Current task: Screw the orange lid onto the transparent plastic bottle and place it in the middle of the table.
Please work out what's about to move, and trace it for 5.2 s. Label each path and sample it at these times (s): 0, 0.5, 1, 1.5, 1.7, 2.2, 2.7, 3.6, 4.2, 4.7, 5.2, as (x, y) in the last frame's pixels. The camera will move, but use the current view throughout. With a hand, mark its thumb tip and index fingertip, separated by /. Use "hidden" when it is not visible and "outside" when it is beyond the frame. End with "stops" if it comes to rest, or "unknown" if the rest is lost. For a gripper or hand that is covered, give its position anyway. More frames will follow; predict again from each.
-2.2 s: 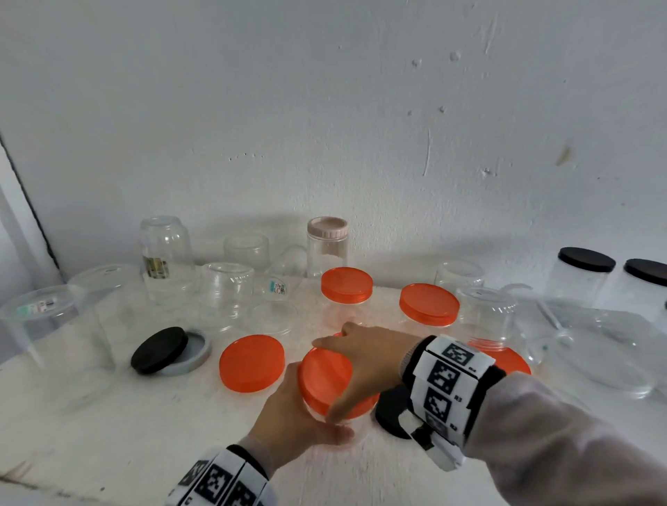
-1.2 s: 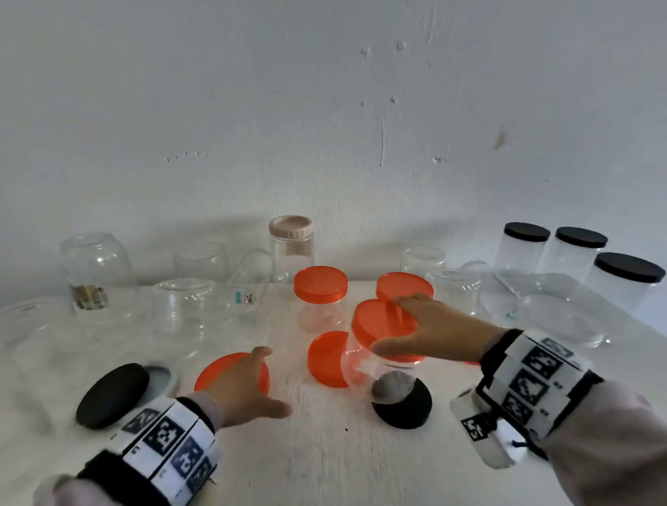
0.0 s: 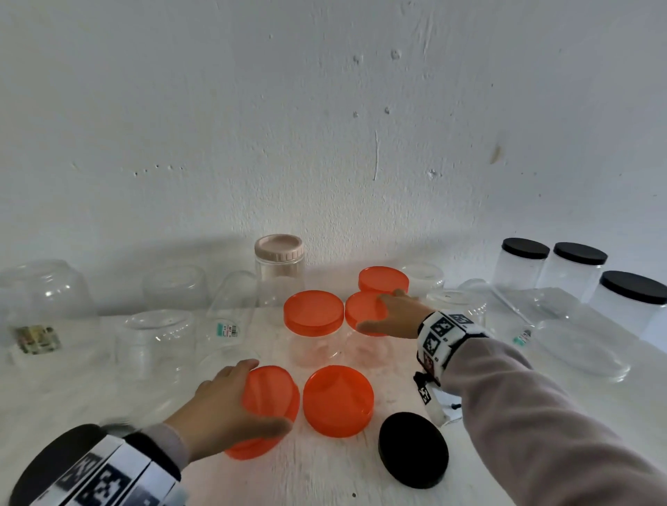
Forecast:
orange lid: (263, 409) (275, 400) (263, 385) (225, 386) (211, 391) (205, 402) (248, 423) (251, 433) (259, 434) stops
clear plastic jar: (456, 308) (451, 310) (424, 309) (316, 426) (275, 438) (249, 438) (270, 461) (257, 486) stops
left hand: (292, 422)/(257, 353) (302, 407)/(264, 351) (278, 370)/(262, 335) (237, 358)/(242, 363) (221, 367)/(230, 367) (224, 392)/(219, 368) (284, 453)/(249, 360) (258, 501)/(242, 382) (258, 503)/(252, 401) stops
right hand: (359, 322)/(381, 297) (429, 315)/(462, 290) (409, 324)/(450, 269) (302, 440)/(330, 357) (274, 439)/(307, 385) (234, 468)/(281, 386) outside/(291, 399) (248, 490)/(236, 369) (233, 492)/(236, 386) (209, 477)/(255, 379) (237, 499)/(233, 389)

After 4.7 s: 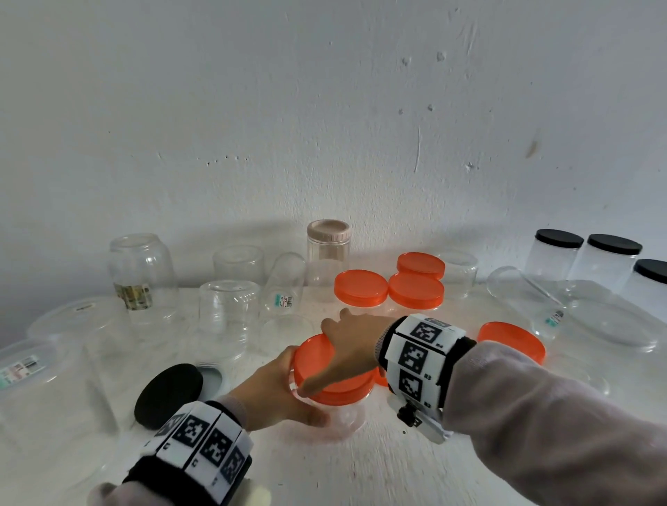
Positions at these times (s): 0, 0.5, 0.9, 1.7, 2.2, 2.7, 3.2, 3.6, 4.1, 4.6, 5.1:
orange lid: (331, 370) (332, 371) (336, 370) (338, 369) (340, 371) (339, 373) (339, 374) (338, 376) (350, 373) (456, 313) (482, 315)
clear plastic jar: (332, 411) (333, 413) (336, 410) (339, 411) (341, 412) (342, 414) (342, 415) (342, 418) (350, 417) (453, 358) (476, 352)
left hand: (333, 425)/(315, 350) (331, 426)/(317, 353) (339, 421)/(320, 352) (342, 424)/(318, 354) (340, 422)/(319, 354) (341, 423)/(319, 352) (343, 425)/(321, 354) (342, 429)/(323, 357) (352, 439)/(332, 354) (471, 366)/(434, 289) (501, 352)/(451, 286)
right hand: (296, 396)/(318, 335) (319, 413)/(303, 339) (339, 406)/(304, 339) (323, 409)/(312, 334) (314, 404)/(315, 336) (310, 405)/(314, 340) (316, 408)/(316, 337) (309, 402)/(324, 338) (469, 331)/(456, 295) (598, 291)/(588, 279) (552, 299)/(536, 285)

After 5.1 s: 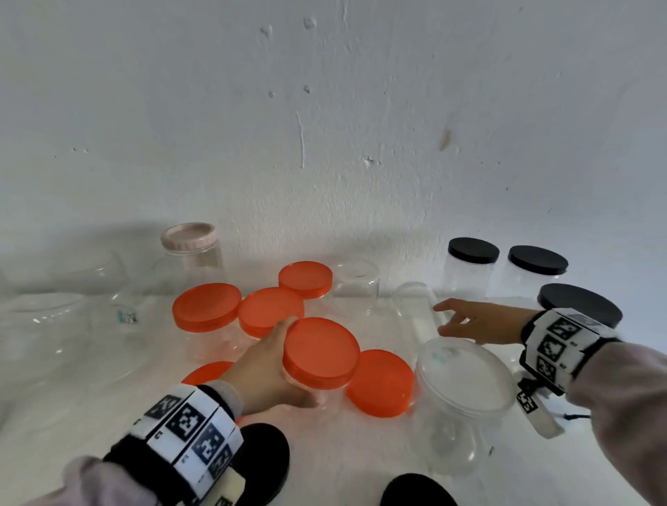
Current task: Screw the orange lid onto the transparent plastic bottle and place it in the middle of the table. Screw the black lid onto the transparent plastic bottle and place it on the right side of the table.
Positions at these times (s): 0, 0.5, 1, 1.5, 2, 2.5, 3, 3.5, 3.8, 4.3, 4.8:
black lid: (258, 461) (258, 461) (263, 463) (216, 419) (8, 356) outside (43, 401) (27, 416) (70, 402) (46, 405) (36, 410)
tall clear plastic bottle: (422, 318) (422, 317) (438, 304) (428, 267) (196, 374) (125, 417) (109, 468) (78, 486) (78, 482) (89, 473) (98, 470)
left hand: (324, 404)/(299, 311) (306, 408)/(258, 320) (272, 502)/(265, 404) (234, 459)/(239, 391) (17, 346)/(73, 333) (14, 378)/(37, 351) (47, 447)/(105, 337) (17, 485)/(91, 332) outside/(92, 375) (61, 496)/(112, 369) (82, 482)/(113, 371)
right hand: (435, 329)/(432, 308) (418, 334)/(429, 293) (457, 311)/(454, 289) (452, 275)/(441, 269) (160, 467)/(176, 409) outside/(139, 399) outside/(128, 380) outside/(134, 386) (34, 475)/(117, 344) outside/(45, 355) outside/(49, 366)

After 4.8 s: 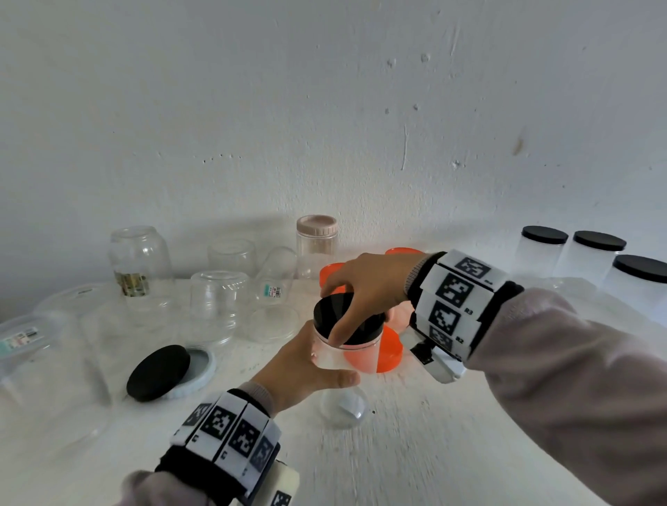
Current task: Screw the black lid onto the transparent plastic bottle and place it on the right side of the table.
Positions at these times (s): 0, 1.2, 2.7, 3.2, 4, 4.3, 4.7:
right hand: (323, 344)/(317, 301) (330, 344)/(318, 300) (333, 346)/(314, 299) (340, 353)/(320, 299) (321, 347)/(332, 304) (330, 347)/(326, 302) (335, 352)/(319, 302)

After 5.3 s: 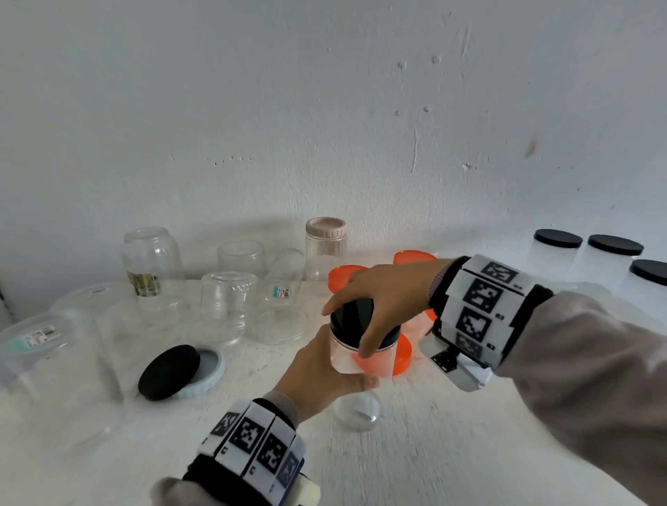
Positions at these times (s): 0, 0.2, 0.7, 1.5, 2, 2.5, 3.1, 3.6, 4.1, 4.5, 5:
right hand: (352, 352)/(318, 308) (344, 350)/(321, 309) (350, 351)/(320, 310) (340, 348)/(326, 308) (354, 350)/(322, 309) (350, 354)/(330, 306) (345, 352)/(334, 305) (336, 345)/(338, 304) (328, 337)/(344, 307) (336, 343)/(338, 306) (337, 343)/(337, 310)

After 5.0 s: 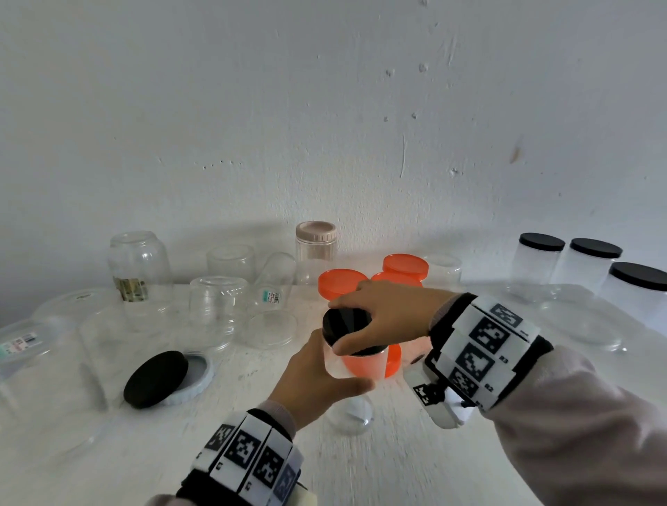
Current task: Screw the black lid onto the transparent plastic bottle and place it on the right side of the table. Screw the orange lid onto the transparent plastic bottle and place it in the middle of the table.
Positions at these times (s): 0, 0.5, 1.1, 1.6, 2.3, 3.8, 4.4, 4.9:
black lid: (354, 331) (355, 330) (353, 331) (350, 326) (586, 264) hidden (568, 257) (568, 257)
tall clear plastic bottle: (353, 385) (353, 385) (354, 386) (351, 386) (507, 283) hidden (550, 291) hidden
orange lid: (376, 360) (376, 360) (376, 360) (376, 360) (392, 348) (410, 334) (411, 323) (412, 312)
small clear plastic jar: (442, 271) (442, 271) (442, 271) (442, 271) (442, 271) (442, 271) (439, 268) (458, 261)
left hand: (373, 377)/(348, 323) (373, 379)/(347, 326) (374, 378)/(347, 326) (377, 381)/(351, 325) (385, 373)/(370, 330) (409, 370)/(368, 318) unknown
right hand: (326, 346)/(327, 313) (331, 349)/(324, 307) (325, 344)/(316, 306) (328, 343)/(334, 304) (566, 305)/(561, 229) (456, 248)/(468, 238) (433, 281)/(443, 251) (451, 274)/(463, 243)

